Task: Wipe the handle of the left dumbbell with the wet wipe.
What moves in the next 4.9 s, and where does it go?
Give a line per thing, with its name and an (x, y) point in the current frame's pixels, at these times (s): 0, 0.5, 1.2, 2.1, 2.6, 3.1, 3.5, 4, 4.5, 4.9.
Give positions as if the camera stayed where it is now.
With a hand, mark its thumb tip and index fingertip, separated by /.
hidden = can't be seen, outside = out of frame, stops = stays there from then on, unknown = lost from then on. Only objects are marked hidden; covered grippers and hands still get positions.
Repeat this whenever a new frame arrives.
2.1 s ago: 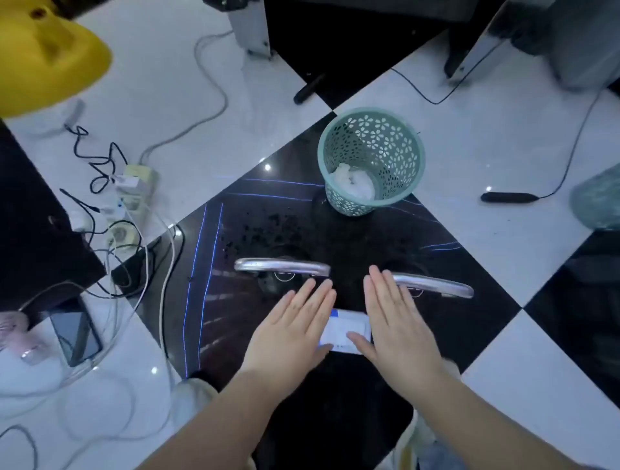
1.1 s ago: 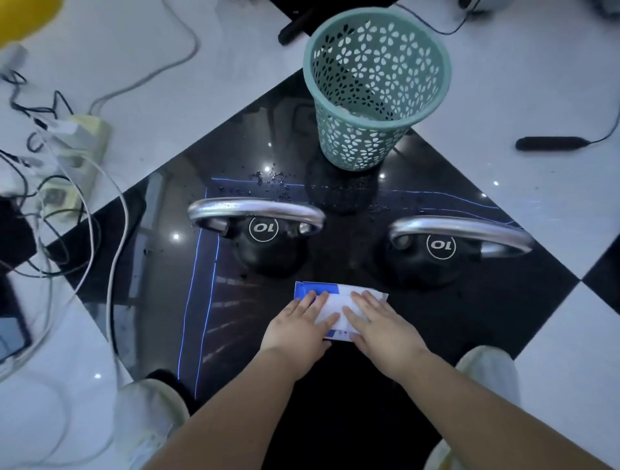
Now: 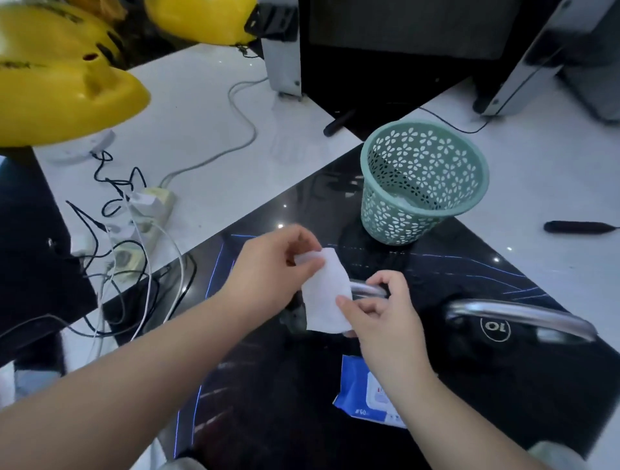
white wet wipe: (326, 291) (316, 294) (306, 284) (363, 292) (357, 299) (361, 289) (296, 285) (304, 283) (369, 288) (359, 296)
left hand: (321, 257)/(320, 255) (313, 258)/(335, 270) (289, 296)/(292, 285) stops
right hand: (340, 296)/(362, 285) (325, 303)/(328, 264) (318, 302)/(327, 289) (364, 295)/(362, 299) (356, 287)/(355, 288) (360, 298)/(367, 294) (326, 287)/(325, 295) (332, 257)/(340, 288) (366, 298)/(366, 293) (354, 294)/(359, 276)

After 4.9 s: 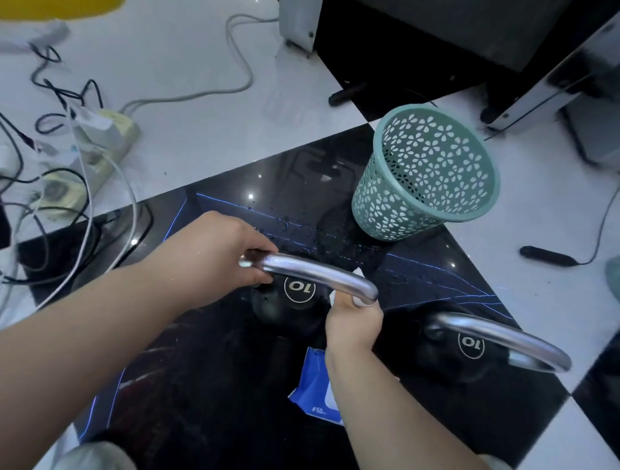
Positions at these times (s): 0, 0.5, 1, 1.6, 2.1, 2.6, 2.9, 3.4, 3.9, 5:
white wet wipe: (351, 291) (355, 288) (338, 276) (297, 266) (338, 282) (271, 263) (242, 260) (249, 263) (279, 259) (315, 273)
left hand: (273, 275)/(277, 261) (273, 275)/(277, 262) (273, 276)/(278, 261) (270, 274)/(264, 266) (311, 284)/(316, 259) (256, 284)/(254, 267) (257, 272)/(269, 260) (260, 267)/(262, 247) (265, 253)/(262, 249) (270, 265)/(281, 276)
right hand: (339, 286)/(349, 267) (349, 287)/(350, 290) (355, 288)/(350, 301) (311, 291)/(315, 260) (345, 293)/(357, 296) (347, 290)/(348, 285) (347, 290)/(349, 282) (352, 290)/(351, 282) stops

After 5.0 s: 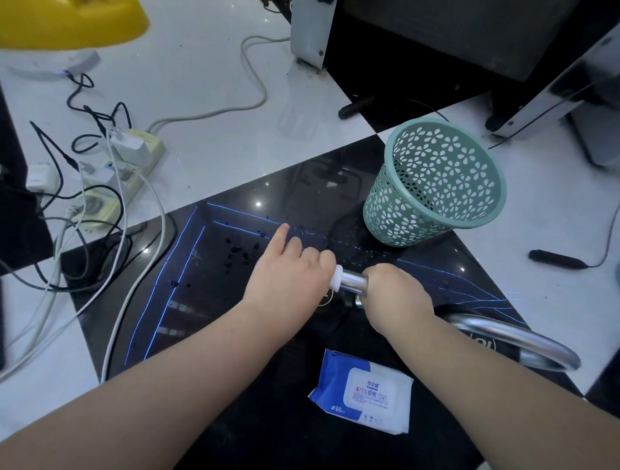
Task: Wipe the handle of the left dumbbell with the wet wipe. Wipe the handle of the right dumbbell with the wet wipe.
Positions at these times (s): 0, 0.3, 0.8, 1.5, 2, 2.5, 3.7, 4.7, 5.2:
white wet wipe: (335, 278) (305, 270) (269, 268) (271, 269) (290, 267) (351, 279) outside (531, 345) (533, 343)
left hand: (294, 271)/(304, 282) (288, 286)/(285, 270) (284, 273)/(290, 258) (287, 271)/(287, 254) (289, 253)/(279, 257) (324, 280)/(322, 269) (619, 323)/outside (497, 347)/(490, 312) (482, 339)/(484, 327)
right hand: (371, 294)/(365, 287) (369, 293)/(366, 287) (369, 294)/(364, 287) (368, 291)/(366, 286) (368, 292)/(366, 286) (354, 301)/(364, 296) outside (530, 362)/(526, 315) (584, 358)/(547, 353)

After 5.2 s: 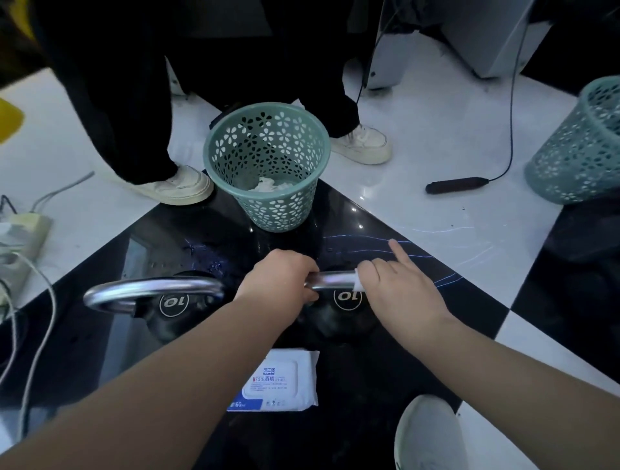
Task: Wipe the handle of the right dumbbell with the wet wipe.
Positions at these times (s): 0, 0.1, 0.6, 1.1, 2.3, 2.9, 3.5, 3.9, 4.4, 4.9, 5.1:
white wet wipe: (358, 281) (372, 282) (393, 298) (382, 300) hidden (368, 280) (387, 298) (384, 300) (391, 292) (383, 289) (379, 288)
right hand: (396, 279)/(381, 285) (410, 287)/(392, 284) (390, 293)/(387, 289) (386, 289)/(387, 283) (376, 275)/(364, 286) (405, 294)/(387, 291) (388, 281)/(384, 284) (386, 287)/(382, 286) (390, 286)/(398, 288) (365, 289)/(358, 301) (361, 278)/(351, 284)

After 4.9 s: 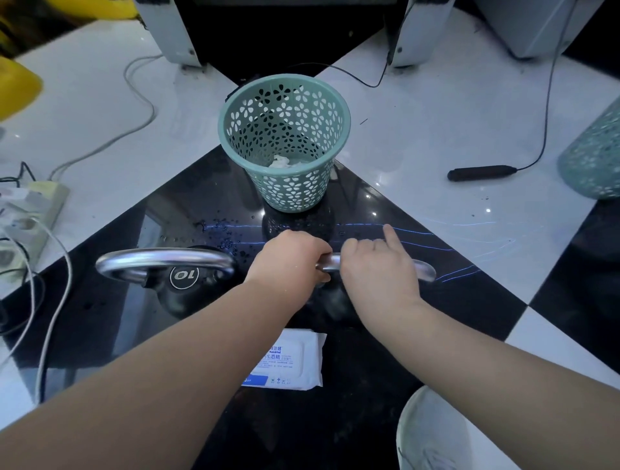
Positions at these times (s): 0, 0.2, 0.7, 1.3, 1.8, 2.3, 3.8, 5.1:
white wet wipe: (398, 275) (394, 273) (385, 269) (364, 265) (310, 264) (326, 282) hidden (328, 278)
left hand: (324, 272)/(320, 266) (325, 271)/(323, 265) (373, 277)/(379, 234) (357, 260)/(354, 253) (316, 272)/(324, 266) (322, 267)/(324, 274) (360, 259)/(362, 265) (325, 264)/(330, 276)
right hand: (380, 272)/(372, 284) (377, 261)/(365, 267) (392, 281)/(407, 276) (388, 273)/(401, 273) (395, 270)/(401, 270) stops

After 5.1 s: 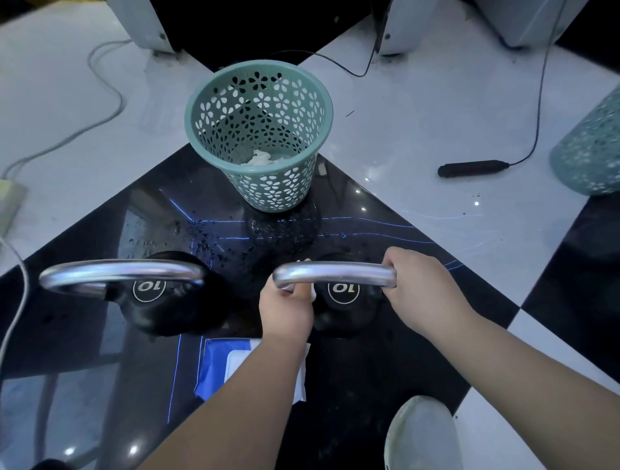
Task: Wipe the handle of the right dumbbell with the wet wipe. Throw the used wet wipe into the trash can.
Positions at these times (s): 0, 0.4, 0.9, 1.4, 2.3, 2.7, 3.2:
white wet wipe: (309, 287) (304, 286) hidden hidden (346, 247) (258, 163) (234, 127)
left hand: (306, 271)/(311, 285) (301, 275)/(306, 259) (296, 286)/(307, 266) (347, 288)/(352, 276) (329, 243)/(328, 235) (219, 154)/(235, 149) (214, 123)/(223, 102)
right hand: (385, 276)/(389, 275) (388, 275)/(389, 276) (388, 274)/(387, 274) (389, 279)/(389, 279) (362, 234)/(365, 247) (290, 136)/(289, 129) (248, 107)/(254, 105)

